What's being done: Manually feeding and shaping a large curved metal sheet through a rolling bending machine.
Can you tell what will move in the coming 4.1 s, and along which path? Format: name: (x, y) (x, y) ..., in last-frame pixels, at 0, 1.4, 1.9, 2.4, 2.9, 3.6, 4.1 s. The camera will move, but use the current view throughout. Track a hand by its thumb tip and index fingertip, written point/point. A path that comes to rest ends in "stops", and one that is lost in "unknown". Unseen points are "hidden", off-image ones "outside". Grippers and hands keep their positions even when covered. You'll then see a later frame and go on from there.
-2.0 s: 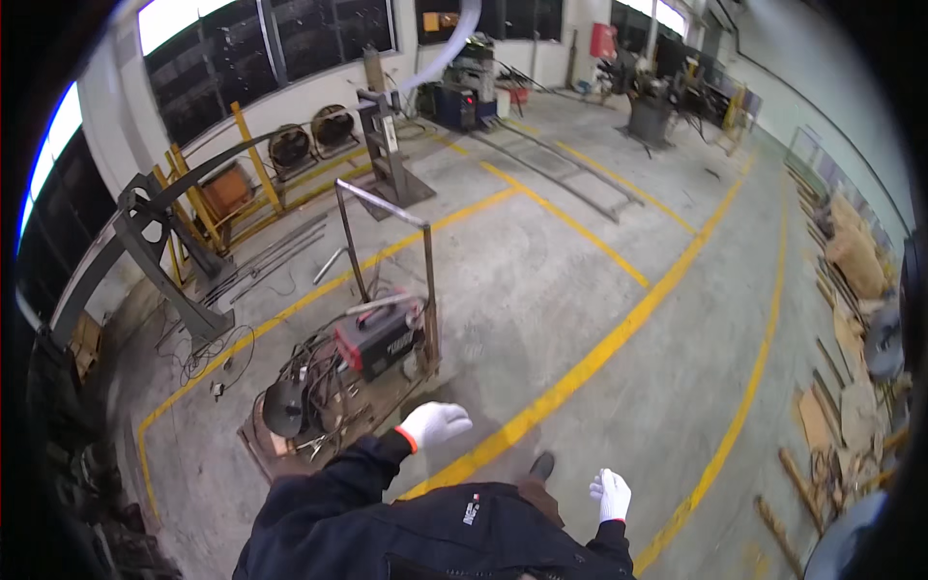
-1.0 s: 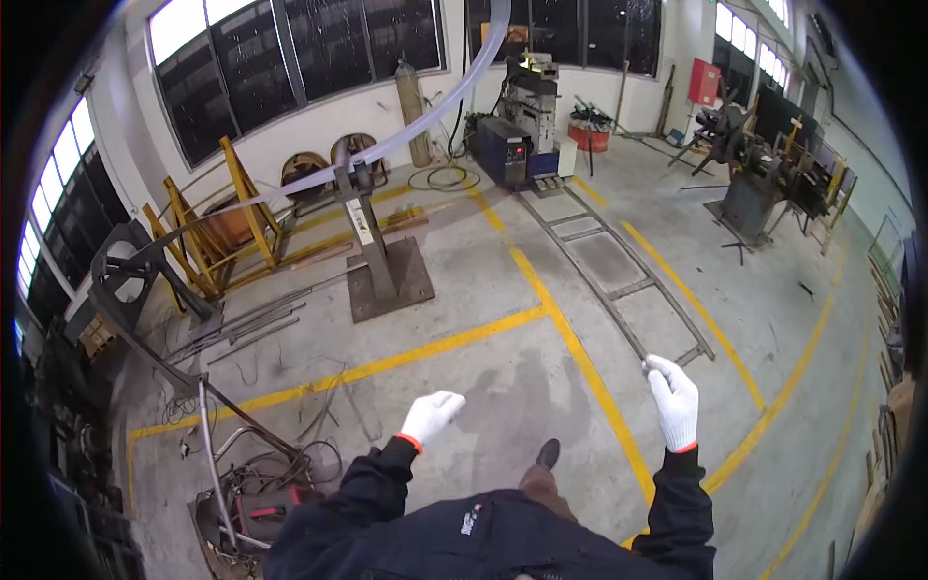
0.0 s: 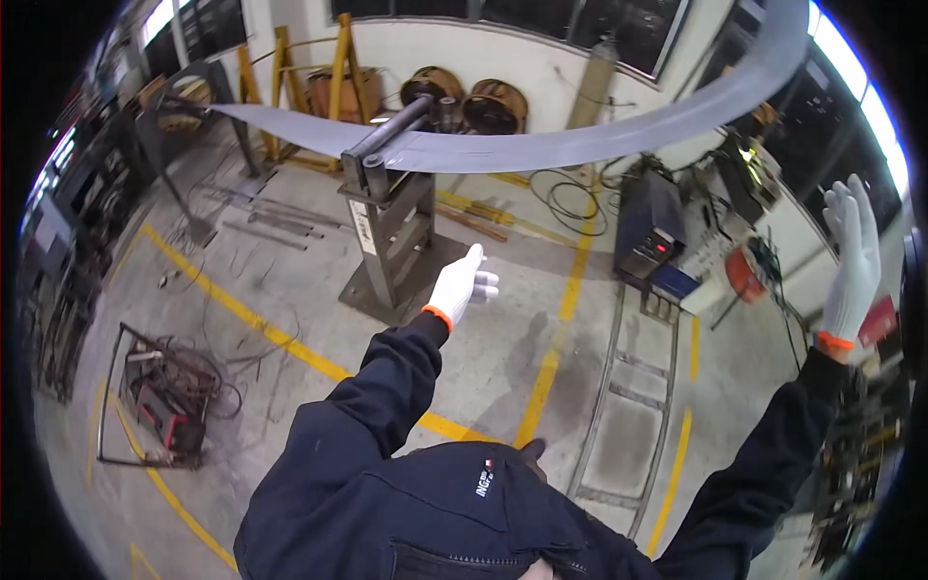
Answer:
long curved gray metal sheet: (486, 152) (606, 204) (625, 223) (580, 207) (573, 220) (519, 190) (456, 170)
left hand: (475, 245)/(486, 260) (521, 189)/(526, 188) (628, 223)/(624, 218) (624, 224)/(619, 217) (621, 231)/(620, 225) (546, 203)/(550, 201) (438, 175)/(441, 170)
right hand: (855, 201)/(851, 176) (859, 116)/(861, 106) (852, 186)/(854, 172) (809, 130)/(804, 117) (785, 133)/(780, 121) (744, 109)/(737, 97) (692, 71)/(681, 62)

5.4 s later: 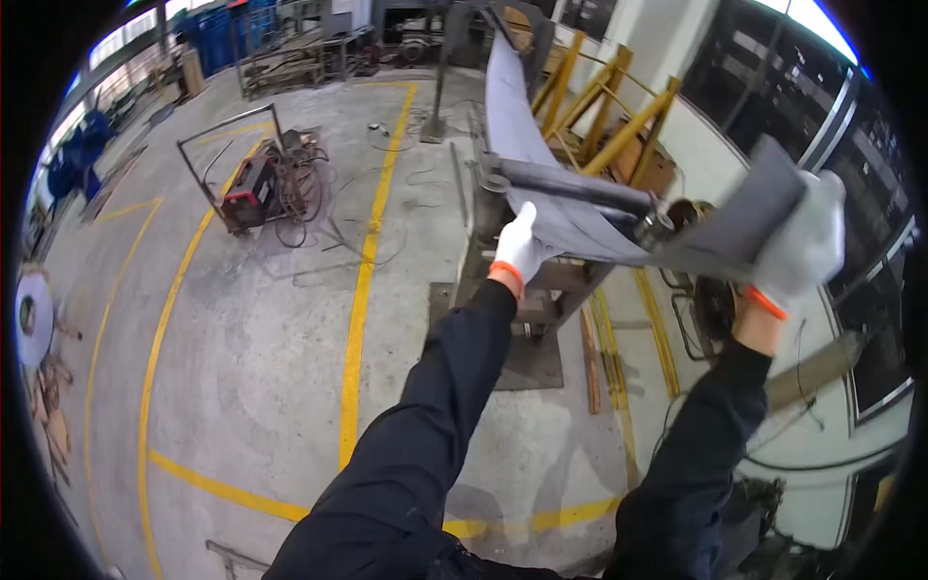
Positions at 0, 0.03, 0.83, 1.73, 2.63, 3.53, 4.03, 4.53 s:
long curved gray metal sheet: (568, 225) (588, 230) (587, 195) (587, 192) (576, 211) (592, 192) (716, 171) (671, 176)
left hand: (551, 217)/(562, 218) (557, 217)/(572, 218) (595, 242)/(599, 242) (575, 209)/(580, 207) (503, 240)/(491, 212) (500, 231)/(495, 232) (523, 196)/(530, 206) (601, 98)/(594, 86)
right hand: (823, 182)/(807, 174) (823, 190)/(808, 183) (841, 155)/(811, 176) (799, 134)/(775, 150) (821, 144)/(805, 151) (809, 164)/(811, 152) (737, 92)/(748, 135) (759, 158)/(773, 172)

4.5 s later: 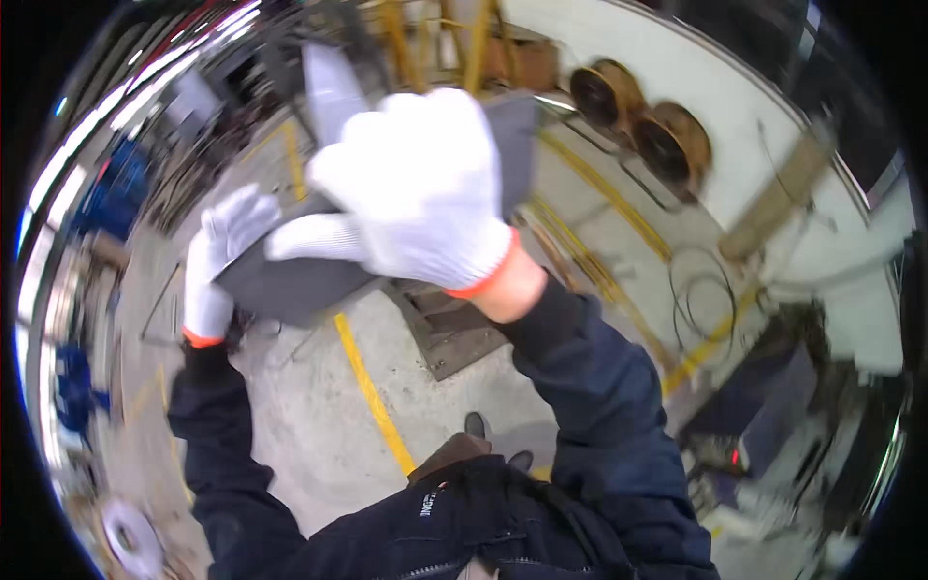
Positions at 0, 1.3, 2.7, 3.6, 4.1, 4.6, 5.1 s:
long curved gray metal sheet: (312, 268) (447, 285) (443, 280) (433, 276) (424, 255) (411, 241) (412, 255)
left hand: (259, 226)/(263, 200) (483, 453)/(478, 448) (483, 429)/(468, 450) (465, 404)/(456, 421) (448, 380)/(442, 398) (447, 370)/(440, 389) (448, 388)/(448, 402)
right hand: (293, 240)/(355, 185) (548, 413)/(541, 402) (544, 423)/(525, 402) (517, 399)/(505, 379) (504, 374)/(491, 357) (499, 367)/(485, 352) (505, 381)/(489, 369)

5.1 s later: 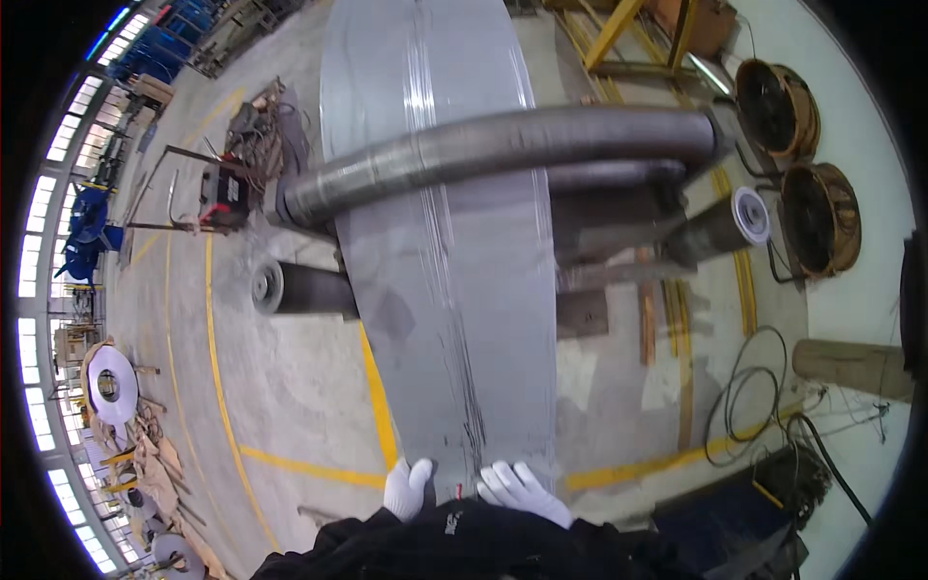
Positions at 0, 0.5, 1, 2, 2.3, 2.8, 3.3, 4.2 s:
long curved gray metal sheet: (442, 232) (452, 308) (453, 274) (445, 253) (445, 288) (447, 247) (453, 278) (450, 280)
left hand: (427, 463)/(422, 469) (420, 459)/(405, 471) (418, 444)/(408, 459) (407, 430)/(396, 447) (407, 442)/(397, 458) (408, 416)/(395, 432) (413, 419)/(401, 429) (422, 424)/(406, 429)
right hand: (497, 499)/(484, 481) (496, 518)/(486, 487) (496, 492)/(487, 463) (488, 498)/(484, 467) (490, 508)/(482, 477) (491, 485)/(477, 449) (491, 469)/(479, 434) (493, 460)/(481, 433)

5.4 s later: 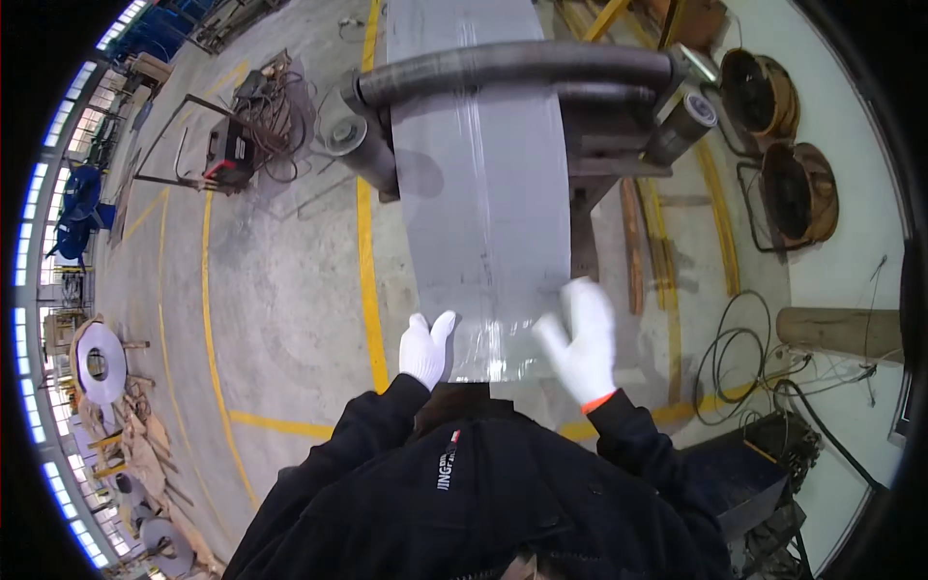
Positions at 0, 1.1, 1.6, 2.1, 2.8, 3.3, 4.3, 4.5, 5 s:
long curved gray metal sheet: (478, 167) (469, 156) (468, 159) (472, 162) (451, 181) (477, 190) (473, 198) (458, 192) (408, 150)
left hand: (447, 314)/(424, 329) (446, 286)/(435, 287) (446, 302)/(439, 313) (449, 306)/(448, 312) (450, 304)/(452, 312) (463, 335)/(462, 336) (475, 364)/(460, 370) (453, 326)/(441, 322) (455, 274)/(450, 268)
right hand: (538, 328)/(560, 294) (528, 273)/(542, 284) (537, 288)/(548, 299) (536, 291)/(543, 306) (529, 285)/(537, 293) (540, 323)/(547, 335) (541, 348)/(551, 351) (536, 348)/(546, 350) (524, 275)/(525, 274)

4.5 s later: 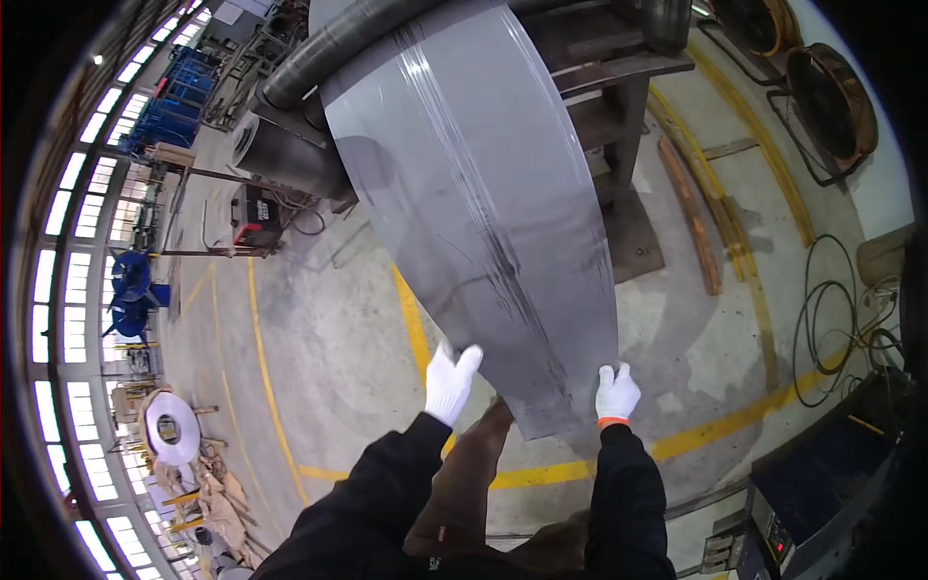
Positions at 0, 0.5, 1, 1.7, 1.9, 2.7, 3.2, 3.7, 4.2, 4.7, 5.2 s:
long curved gray metal sheet: (471, 188) (407, 156) (473, 188) (486, 156) (466, 156) (512, 186) (469, 161) (464, 186) (494, 220) (481, 141) (549, 327)
left hand: (487, 351)/(476, 348) (491, 287)/(484, 282) (517, 350)/(512, 343) (536, 343)/(525, 330) (532, 322)/(520, 308) (559, 439)/(553, 412) (480, 277)/(464, 268) (473, 296)/(463, 295) (492, 330)/(478, 358) (509, 310)/(504, 306) (508, 377)/(514, 375)
right hand: (605, 364)/(619, 364) (580, 278)/(583, 277) (616, 376)/(622, 376) (644, 283)/(634, 282) (635, 271)/(612, 267) (679, 322)/(663, 327) (628, 279)/(608, 282) (625, 304)/(613, 306) (642, 274)/(637, 282) (627, 256)/(608, 260) (650, 340)/(661, 345)

